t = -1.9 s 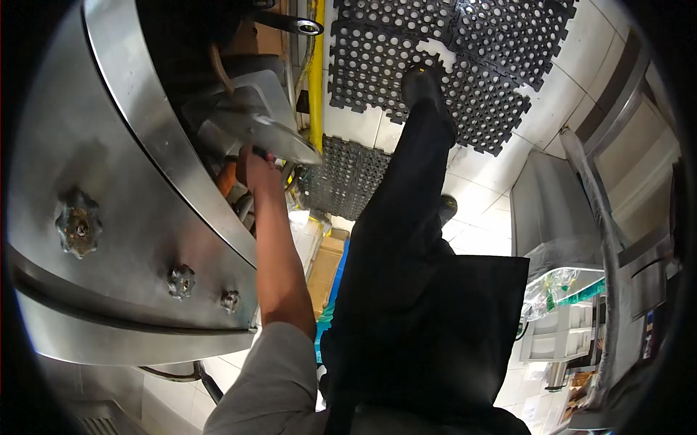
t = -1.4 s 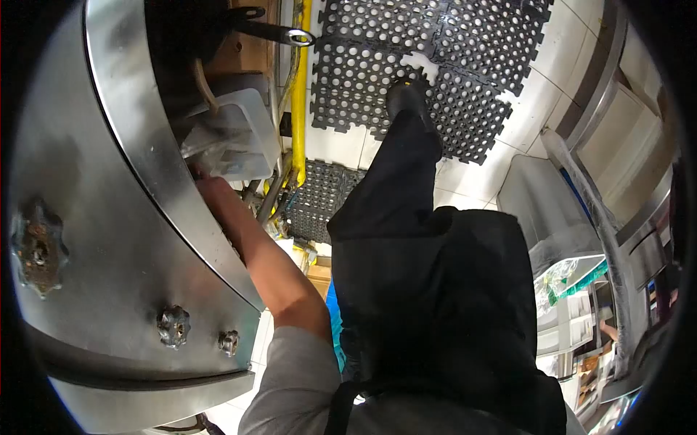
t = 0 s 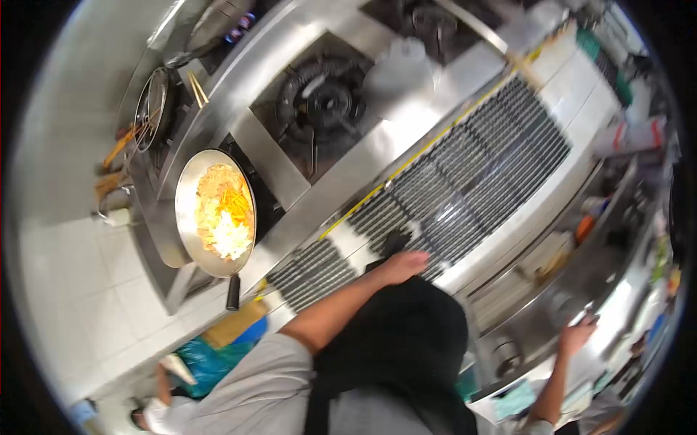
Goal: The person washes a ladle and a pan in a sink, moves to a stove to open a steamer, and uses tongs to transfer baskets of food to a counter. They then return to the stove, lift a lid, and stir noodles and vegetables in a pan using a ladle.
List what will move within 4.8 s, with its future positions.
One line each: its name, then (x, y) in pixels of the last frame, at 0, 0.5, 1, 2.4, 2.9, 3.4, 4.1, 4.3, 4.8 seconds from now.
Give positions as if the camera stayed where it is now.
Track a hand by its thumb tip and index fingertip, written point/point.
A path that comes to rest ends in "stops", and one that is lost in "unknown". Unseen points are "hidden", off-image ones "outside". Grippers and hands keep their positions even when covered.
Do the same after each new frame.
long steel ladle with wooden grip: (474, 24) (474, 24) (436, 15) (234, 212) (280, 235) (281, 257) (278, 260) (258, 232) (266, 220)
left hand: (422, 265)/(424, 255) (289, 328)/(293, 326) (292, 353)/(307, 351) (225, 285)/(235, 288) (223, 289)/(232, 292) (223, 288)/(232, 291) (221, 290)/(229, 294) (219, 291)/(226, 296) (214, 293)/(220, 295)
right hand: (575, 316)/(592, 309) (552, 158)/(567, 132) (484, 83)/(486, 84) (258, 273)/(238, 248) (313, 308)/(285, 280) (316, 331)/(300, 303) (306, 340)/(301, 309) (277, 318)/(273, 289) (263, 281)/(270, 274)

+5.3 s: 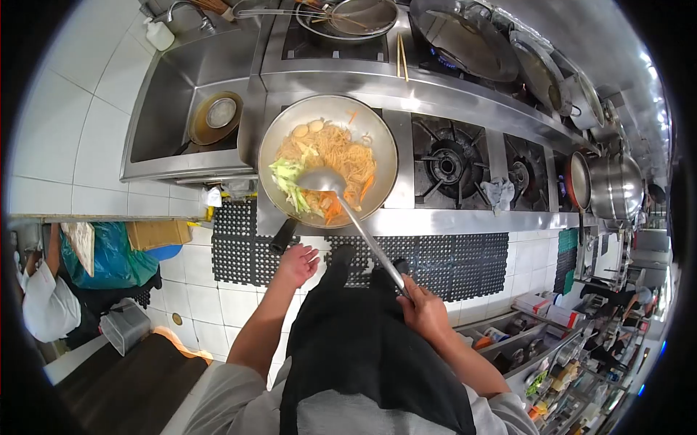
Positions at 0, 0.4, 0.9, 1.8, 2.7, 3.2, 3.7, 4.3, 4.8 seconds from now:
long steel ladle with wooden grip: (364, 234) (392, 193) (381, 187) (391, 192) (413, 200) (388, 236) (352, 215) (401, 196) (384, 199)
left hand: (303, 244)/(309, 247) (333, 233)/(330, 232) (332, 232)/(332, 230) (280, 292)/(281, 291) (269, 302)/(270, 301) stops
right hand: (403, 297)/(408, 275) (416, 269)/(422, 247) (415, 263)/(421, 239) (439, 247)/(438, 222) (457, 264)/(460, 239) (433, 298)/(431, 277) (399, 280)/(401, 259) (421, 254)/(419, 239) (424, 269)/(422, 250)

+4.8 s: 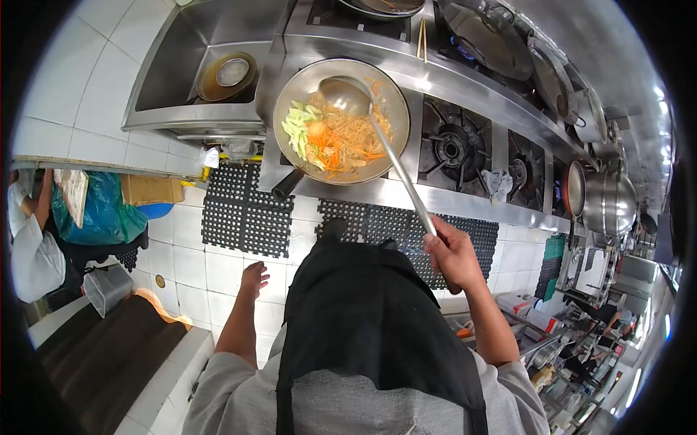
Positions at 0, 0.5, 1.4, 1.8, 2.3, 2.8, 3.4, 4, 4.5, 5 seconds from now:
long steel ladle with wooden grip: (396, 163) (385, 184) (430, 157) (388, 202) (415, 167) (370, 173) (364, 172) (388, 178) (384, 199) (391, 187)
right hand: (428, 236)/(426, 217) (423, 223)/(400, 224) (442, 220)/(443, 202) (425, 237)/(401, 237) (434, 235)/(429, 222) (395, 225)/(386, 222) (392, 226)/(385, 224) (415, 239)/(415, 222) (420, 264)/(420, 247) (426, 252)/(429, 233)

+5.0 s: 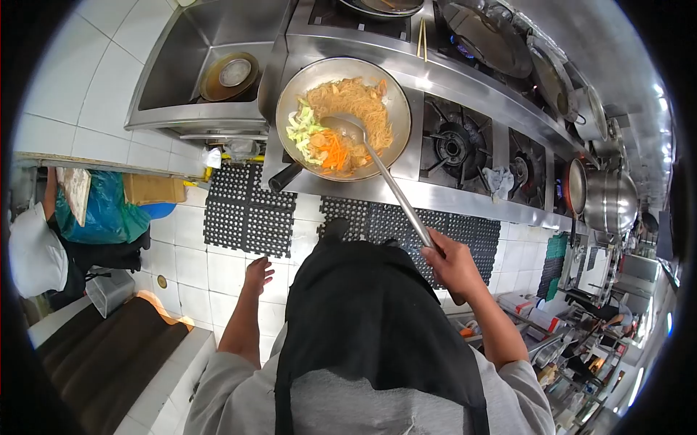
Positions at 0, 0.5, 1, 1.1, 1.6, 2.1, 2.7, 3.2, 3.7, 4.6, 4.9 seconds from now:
long steel ladle with wooden grip: (392, 183) (396, 164) (385, 171) (387, 170) (417, 158) (409, 186) (395, 186) (397, 174) (394, 171) (405, 158) (405, 158)
left hand: (266, 258)/(266, 258) (265, 263)/(265, 262) (264, 262)/(264, 261) (263, 261)/(262, 260) (269, 263)/(270, 262) (269, 252)/(270, 253) (266, 262)/(266, 261) (260, 256)/(261, 256) (260, 244)/(263, 245) (343, 219)/(339, 220) (402, 228)/(396, 223)
right hand: (428, 247)/(431, 229) (414, 221)/(409, 210) (415, 202)/(395, 201) (423, 202)/(399, 200) (437, 242)/(439, 220) (436, 256)/(440, 237) (426, 257)/(425, 237) (427, 239)/(428, 219) (427, 239)/(432, 214) (438, 311)/(432, 317) (415, 328)/(410, 331)

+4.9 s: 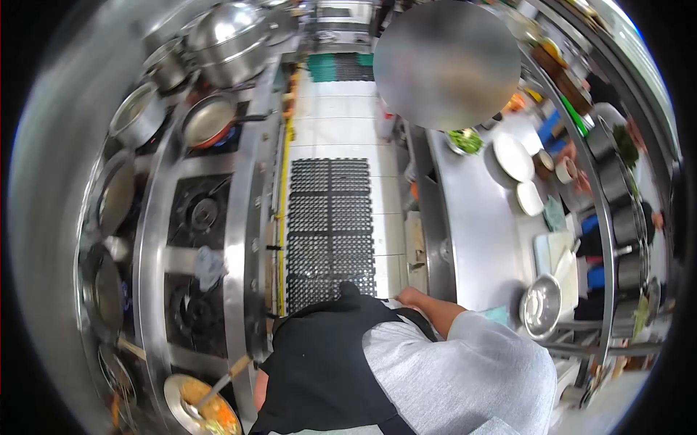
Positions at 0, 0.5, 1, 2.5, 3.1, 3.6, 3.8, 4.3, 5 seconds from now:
domed steel steamer lid: (227, 29) (227, 29) (227, 29) (227, 28) (212, 19) (180, 101) (187, 153) (194, 184) (200, 178)
left hand: (269, 369)/(269, 370) (274, 257)/(269, 248) (273, 203)/(271, 199) (218, 1)/(207, 5) outside/(184, 2) (148, 90)/(136, 98) (160, 147)/(149, 157) (178, 180)/(167, 190) (279, 172)/(275, 177)
right hand: (394, 298)/(399, 300) (414, 270)/(415, 273) (396, 233)/(397, 235) (372, 113)/(373, 114) (378, 116)/(379, 120) (343, 101)/(344, 105) (331, 106)/(334, 110) (240, 113)/(241, 131) (268, 107)/(268, 114)

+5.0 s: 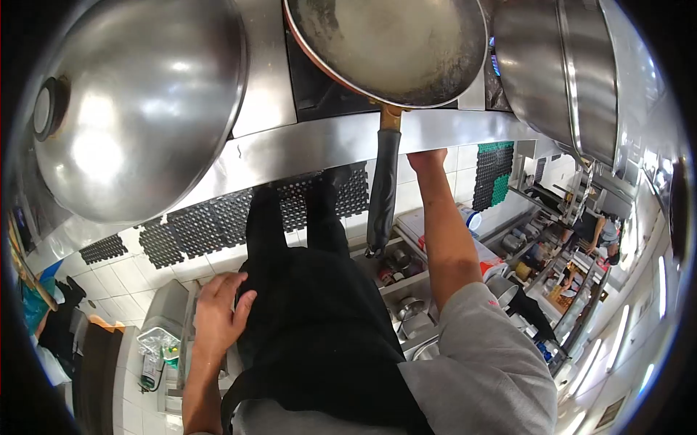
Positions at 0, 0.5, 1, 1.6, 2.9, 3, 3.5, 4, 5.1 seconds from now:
red frying pan with black handle: (387, 38) (387, 38) (387, 38) (387, 38) (371, 18) (375, 17) outside hidden (611, 114)
left hand: (248, 294)/(240, 278) (235, 294)/(227, 283) (233, 293)/(226, 281) (237, 290)/(230, 277) (390, 257)/(389, 201) (390, 260)/(393, 205) (457, 318)/(473, 248) unknown
right hand: (442, 125)/(428, 119) (437, 118)/(427, 111) (437, 120)/(429, 113) (438, 123)/(431, 116) (363, 190)/(379, 182) (366, 192)/(381, 185) (495, 270)/(502, 254) unknown

